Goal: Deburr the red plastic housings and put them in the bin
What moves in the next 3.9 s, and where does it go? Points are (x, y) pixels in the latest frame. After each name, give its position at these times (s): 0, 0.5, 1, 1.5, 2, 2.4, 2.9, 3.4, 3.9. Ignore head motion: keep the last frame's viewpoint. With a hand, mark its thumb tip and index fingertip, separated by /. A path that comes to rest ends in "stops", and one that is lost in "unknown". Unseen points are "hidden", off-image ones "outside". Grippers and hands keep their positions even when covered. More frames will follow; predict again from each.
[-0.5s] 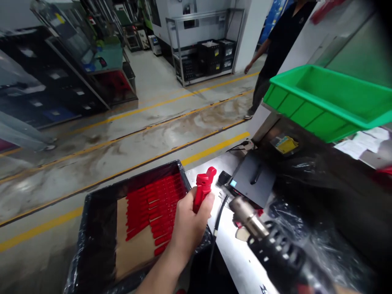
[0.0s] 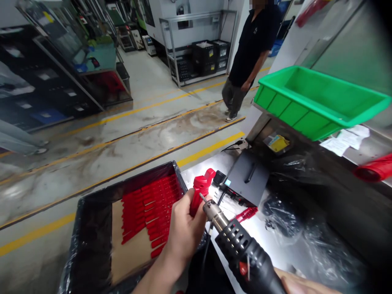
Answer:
red plastic housing: (200, 192) (196, 198) (202, 221) (230, 229) (223, 268) outside hidden hidden hidden
black heat gun: hidden (267, 213) (218, 177) (222, 168) (219, 174) (221, 171) stops
left hand: (210, 199)/(204, 209) (198, 189)/(204, 196) (209, 208)/(202, 201) (239, 214)/(236, 215) (228, 248)/(227, 243) unknown

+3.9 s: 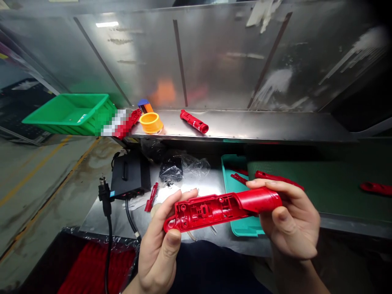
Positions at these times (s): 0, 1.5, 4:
red plastic housing: (222, 210) (218, 219) (209, 231)
left hand: (176, 223)/(173, 194) (164, 230)/(173, 194) (176, 204)/(202, 201)
right hand: (275, 207)/(269, 185) (274, 235)/(275, 207) (220, 256)/(238, 248)

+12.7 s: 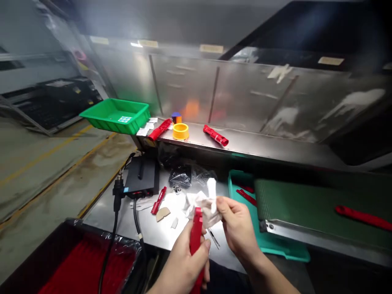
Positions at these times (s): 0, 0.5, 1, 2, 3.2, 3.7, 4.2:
red plastic housing: (196, 243) (211, 242) (213, 255) (212, 248) hidden hidden (231, 278)
white cloth glove: (203, 204) (203, 209) (206, 208) (208, 222) (223, 236) (222, 242) (229, 243)
left hand: (213, 235)/(206, 227) (225, 238)/(222, 230) (226, 242)/(222, 234) (225, 245)/(231, 245) unknown
right hand: (214, 197)/(206, 213) (211, 213)/(204, 207) (214, 205)/(210, 213) (212, 229)/(205, 224) (236, 239)/(218, 236) (229, 237)/(220, 241) (235, 251)/(226, 253)

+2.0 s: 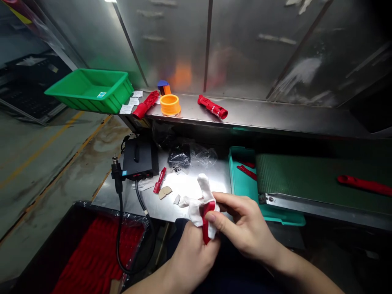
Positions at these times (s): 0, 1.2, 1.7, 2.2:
red plastic housing: (208, 229) hidden hidden (227, 258)
white cloth glove: (201, 206) (216, 225) (216, 228) (223, 231)
right hand: (205, 214)/(197, 209) (231, 227)/(210, 224) (224, 225)/(214, 226) (230, 241)/(219, 242)

